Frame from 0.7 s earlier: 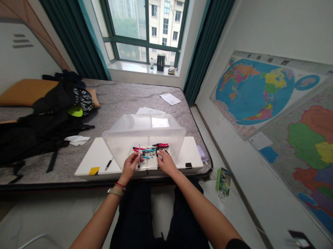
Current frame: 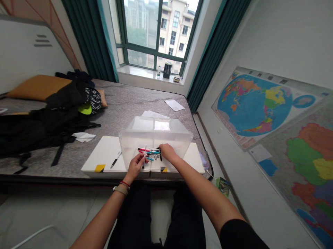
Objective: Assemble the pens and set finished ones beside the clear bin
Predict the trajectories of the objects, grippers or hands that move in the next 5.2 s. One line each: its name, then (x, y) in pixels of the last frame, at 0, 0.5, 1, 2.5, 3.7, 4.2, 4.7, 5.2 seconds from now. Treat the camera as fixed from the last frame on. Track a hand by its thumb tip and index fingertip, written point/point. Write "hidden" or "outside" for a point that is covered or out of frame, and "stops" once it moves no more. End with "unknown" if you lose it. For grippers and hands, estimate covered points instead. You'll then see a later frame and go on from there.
clear pen with black grip: (145, 157) (144, 158) (144, 157) (152, 149) (152, 149) (148, 149) (151, 149) (152, 150)
left hand: (146, 157)/(146, 158) (146, 157)/(146, 158) (146, 157)/(147, 157) (155, 148)/(151, 144) (154, 146)/(150, 143) (147, 144)/(147, 143) (145, 138)/(147, 141) (146, 141)/(148, 145)
right hand: (163, 149)/(161, 150) (162, 149)/(161, 149) (160, 151)/(159, 150) (159, 158)/(158, 156) stops

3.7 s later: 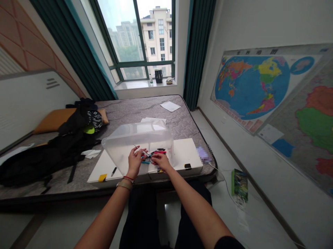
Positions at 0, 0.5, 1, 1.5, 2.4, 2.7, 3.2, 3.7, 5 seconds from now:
left hand: (142, 149)/(140, 147) (137, 148)/(136, 147) (132, 143)/(136, 145) (137, 146)/(138, 149) stops
right hand: (151, 158)/(152, 157) (151, 159)/(152, 157) (151, 159)/(151, 157) (151, 158)/(152, 157) (152, 155)/(153, 158) (152, 156)/(153, 158) (152, 155)/(153, 158) (149, 159)/(150, 165) (149, 161)/(151, 164)

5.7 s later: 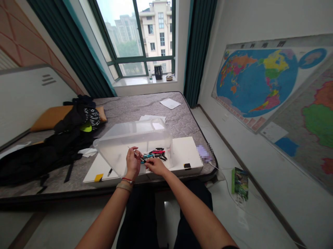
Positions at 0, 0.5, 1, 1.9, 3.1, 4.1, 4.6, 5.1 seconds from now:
clear pen with black grip: (138, 156) (126, 160) (125, 160) (127, 160) (134, 157) (139, 151) (139, 152) (141, 153)
left hand: (132, 148)/(137, 148) (125, 155)/(131, 156) (125, 159)/(131, 160) (126, 161)/(131, 160) (136, 160)/(138, 160) (142, 151)/(143, 151) (141, 152)/(143, 152) (145, 154)/(147, 153)
right hand: (145, 164)/(146, 166) (152, 156)/(152, 156) (151, 157)/(151, 156) (151, 160)/(149, 161) (157, 161)/(157, 160) (154, 152)/(153, 152) (155, 154)/(154, 154) (147, 154)/(147, 153)

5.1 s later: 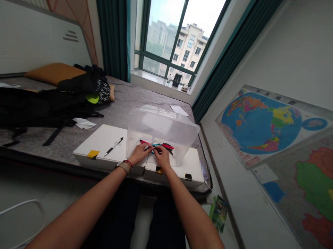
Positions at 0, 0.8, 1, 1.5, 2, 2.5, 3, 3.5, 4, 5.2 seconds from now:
right hand: (154, 149)/(154, 148) (164, 146)/(162, 144) (163, 147)/(162, 146) (161, 148)/(161, 146) (160, 147)/(159, 148) (161, 144)/(158, 152) (159, 146)/(157, 152) (159, 147)/(158, 151) (160, 147)/(159, 149) (160, 146)/(158, 151)

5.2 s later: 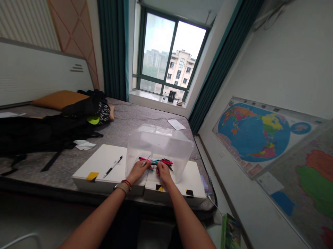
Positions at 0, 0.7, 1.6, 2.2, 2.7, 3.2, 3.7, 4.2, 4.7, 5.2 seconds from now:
clear pen with black grip: (147, 160) (145, 159) (151, 167) (151, 167) (152, 166) stops
left hand: (152, 162)/(152, 167) (147, 157)/(150, 160) (154, 168)/(155, 166) (154, 167)/(154, 167) (151, 168)/(154, 165) (153, 168)/(153, 164) (153, 168)/(154, 166) (153, 168)/(152, 166) (154, 169)/(152, 167) (154, 167)/(153, 169)
right hand: (158, 162)/(157, 168) (161, 162)/(161, 161) (165, 161)/(166, 161) (163, 162)/(164, 162) (157, 165)/(159, 165) (159, 164)/(160, 164) (158, 164)/(159, 164) (158, 165)/(160, 162) (158, 162)/(159, 170) (162, 160)/(161, 161)

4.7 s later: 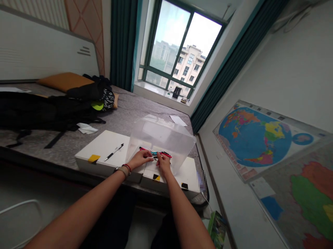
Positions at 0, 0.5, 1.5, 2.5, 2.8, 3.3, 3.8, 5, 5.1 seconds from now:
right hand: (158, 153)/(158, 161) (162, 152)/(160, 153) (161, 154)/(160, 157) (164, 153)/(162, 154) (162, 154)/(161, 157) (160, 156)/(159, 154) (163, 155)/(163, 154) stops

